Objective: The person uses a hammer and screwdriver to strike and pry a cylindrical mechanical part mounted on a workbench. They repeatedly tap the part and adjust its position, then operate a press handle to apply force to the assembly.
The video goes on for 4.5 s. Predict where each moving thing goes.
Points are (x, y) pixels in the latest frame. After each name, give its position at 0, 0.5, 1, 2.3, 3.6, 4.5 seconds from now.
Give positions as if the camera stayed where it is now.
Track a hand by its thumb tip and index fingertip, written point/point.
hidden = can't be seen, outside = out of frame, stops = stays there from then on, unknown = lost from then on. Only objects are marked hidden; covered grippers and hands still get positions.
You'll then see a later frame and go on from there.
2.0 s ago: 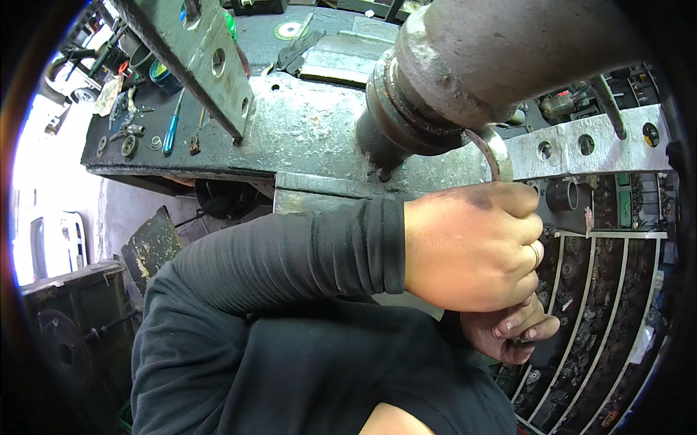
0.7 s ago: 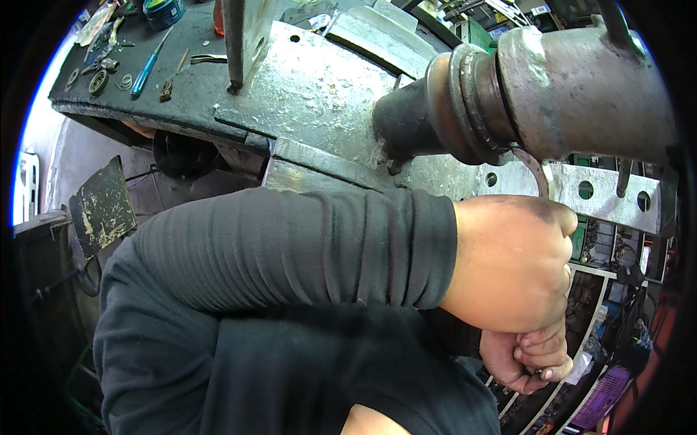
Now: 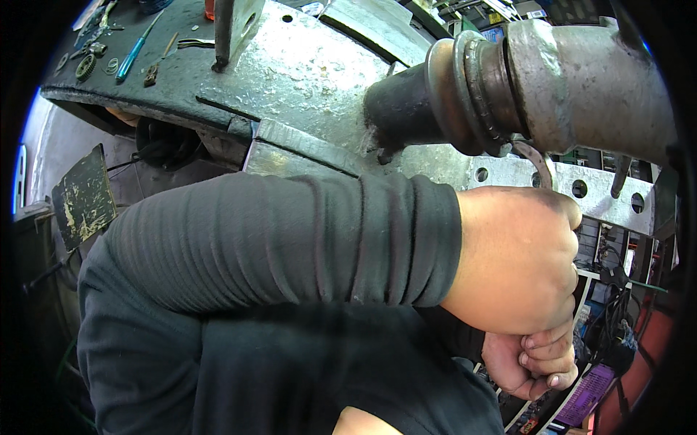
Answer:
offset steel ring wrench: (543, 174) (543, 183) (539, 174) (210, 302) (181, 43) (181, 43)
left hand: (518, 298)/(509, 287) (517, 309)/(507, 297) (509, 303)/(504, 286) (182, 250)/(188, 234) (169, 42)/(173, 37) (160, 57)/(174, 50)
right hand: (544, 382)/(550, 373) (535, 385)/(541, 376) (535, 377)/(537, 366) outside/(371, 429) (264, 358)/(278, 306) (232, 368)/(177, 279)

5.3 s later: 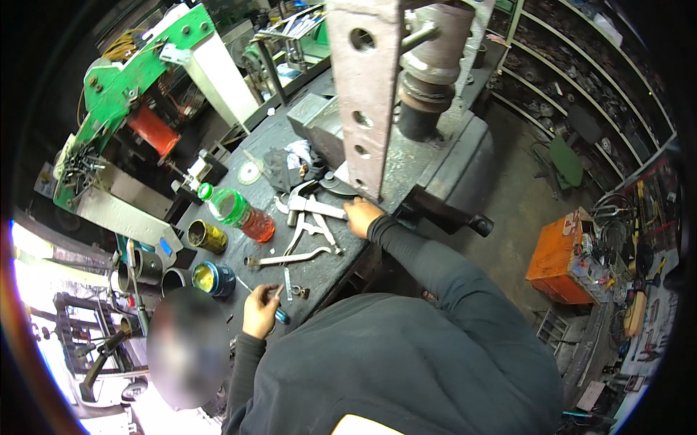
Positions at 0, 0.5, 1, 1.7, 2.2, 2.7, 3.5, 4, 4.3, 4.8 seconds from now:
short steel chisel punch: (274, 293) (370, 286) (435, 110) (426, 95) (415, 93) (438, 92) (412, 90) stops
claw hammer with blue grip: (343, 214) (444, 281) (533, 261) (554, 206) (564, 133) (535, 79) (459, 48) (453, 48) (451, 46) (446, 55)
left hand: (276, 296)/(275, 290) (352, 288)/(341, 271) (421, 117)/(407, 101) (409, 101)/(403, 90) (405, 96)/(403, 89) (434, 93)/(429, 85) (399, 91)/(390, 77) (406, 89)/(395, 85) (404, 91)/(393, 81) (398, 91)/(392, 86)
right hand: (348, 223)/(348, 212) (456, 292)/(442, 281) (531, 284)/(515, 277) (552, 239)/(532, 230) (560, 156)/(553, 133) (556, 105)/(556, 77) (568, 75)/(555, 58) (571, 82)/(560, 69) (572, 83)/(558, 65) (565, 81)/(553, 63)

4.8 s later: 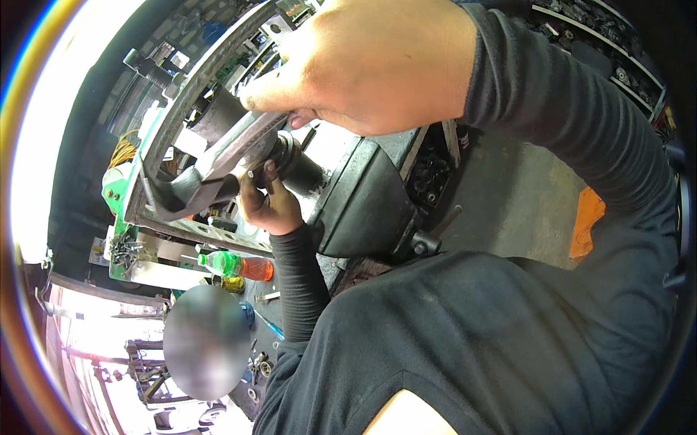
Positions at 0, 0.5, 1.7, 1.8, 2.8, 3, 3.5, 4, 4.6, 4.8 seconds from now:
short steel chisel punch: (255, 172) (253, 172) (254, 170) (253, 170) (257, 162) (252, 176) (251, 185) (264, 202) (279, 183) (269, 171)
claw hammer with blue grip: (242, 139) (229, 149) (214, 170) (213, 170) (213, 168) (231, 172) (467, 133) (484, 165) (441, 160) (443, 150)
left hand: (264, 163)/(257, 162) (265, 163)/(257, 159) (262, 167)/(259, 164) (262, 167)/(259, 164) (266, 160)/(262, 157) (259, 170)/(256, 168) (252, 182)/(245, 178) (264, 207)/(251, 198) (289, 180)/(262, 176) (276, 170)/(255, 165)
right hand: (310, 90)/(292, 79) (326, 97)/(311, 87) (313, 105)/(310, 81) (308, 107)/(305, 82) (295, 125)/(274, 109) (287, 129)/(274, 109) (474, 151)/(467, 140) (481, 185)/(477, 165) (439, 167)/(438, 166) (443, 156)/(439, 159)

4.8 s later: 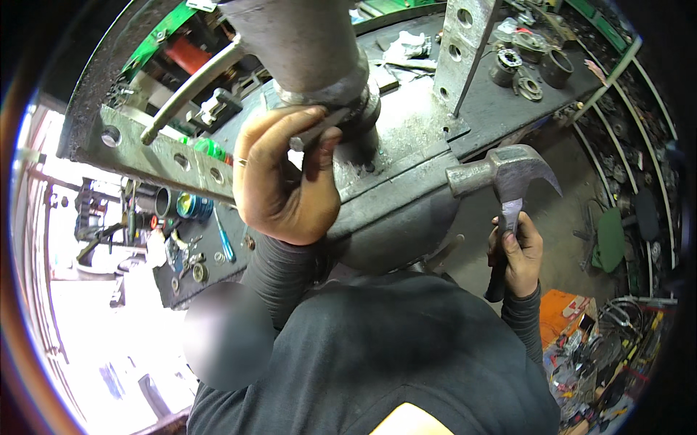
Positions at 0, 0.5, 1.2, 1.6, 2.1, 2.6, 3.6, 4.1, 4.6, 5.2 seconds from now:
short steel chisel punch: (320, 128) (479, 126) (504, 123) (421, 160) (322, 120) (345, 88) (360, 89) (356, 90) (359, 91) (354, 97)
claw hammer with blue grip: (509, 223) (526, 211) (547, 203) (554, 215) (550, 254) (566, 263) (407, 92) (473, 92) (436, 80) outside
left hand: (330, 129)/(304, 110) (313, 125)/(303, 110) (315, 117)/(305, 109) (323, 102)/(304, 99) (320, 85)/(312, 61) (335, 81)/(325, 62) (351, 82)/(333, 66) (349, 79)/(333, 64) (346, 82)/(331, 68) (342, 86)/(324, 71)
right hand: (506, 233)/(497, 222) (528, 218)/(515, 210) (551, 211)/(536, 198) (557, 224)/(545, 207) (550, 267)/(554, 237) (560, 274)/(561, 246) (570, 194)/(569, 158) (594, 210)/(593, 162) (577, 182)/(570, 167) (566, 118)/(561, 94)

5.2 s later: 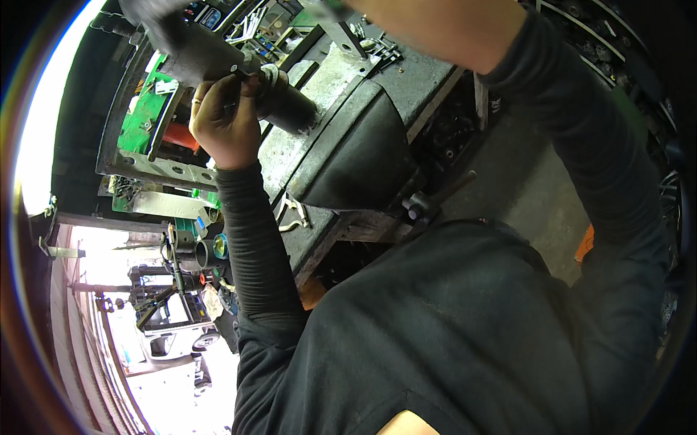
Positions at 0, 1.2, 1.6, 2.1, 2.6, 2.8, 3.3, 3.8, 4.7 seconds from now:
short steel chisel punch: (240, 73) (268, 250) (260, 231) (286, 211) stops
claw hammer with blue grip: (159, 22) hidden hidden hidden (535, 209) (536, 209) (539, 217) (542, 224) (578, 88)
blue-handled screwdriver: hidden (259, 261) (259, 261) (258, 258) (184, 275) (157, 257) (80, 157) (115, 141) (89, 228)
left hand: (255, 79)/(241, 77) (272, 249)/(276, 250) (274, 227)/(272, 223) (280, 264)/(264, 266) (175, 281)/(170, 283) (151, 307)/(132, 295) (113, 193)/(103, 188) (126, 254)/(103, 183) (132, 165)/(143, 131)
right hand: outside (545, 207)/(554, 207) (531, 217)/(539, 217) (532, 235)/(537, 237) (528, 222)/(529, 227) (531, 224)/(535, 231) (530, 249)/(535, 250) (534, 245)/(537, 245) (584, 57)/(559, 67)

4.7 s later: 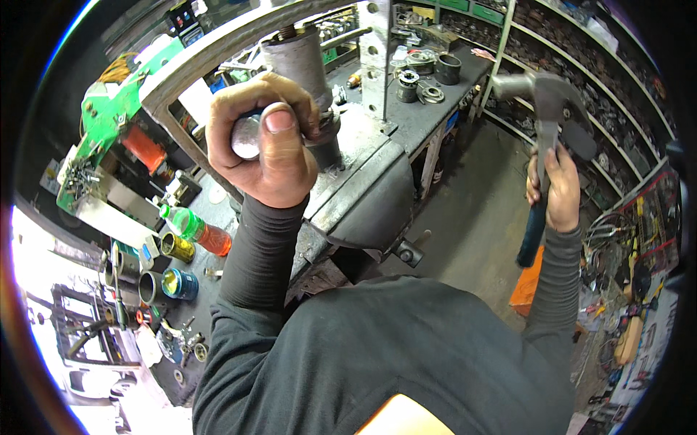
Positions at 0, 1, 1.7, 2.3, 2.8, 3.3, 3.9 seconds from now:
claw hammer with blue grip: (543, 163) outside outside hidden (524, 135) (552, 235) (605, 200)
blue-handled screwdriver: (251, 136) (322, 114) (349, 101) (503, 115) (346, 195) (373, 156) (381, 139)
left hand: (278, 114)/(272, 90) (280, 62)/(279, 79) (291, 55)/(291, 73) (313, 107)/(279, 128) (367, 286)/(329, 215) (451, 271)/(421, 234) (423, 245)/(402, 220)

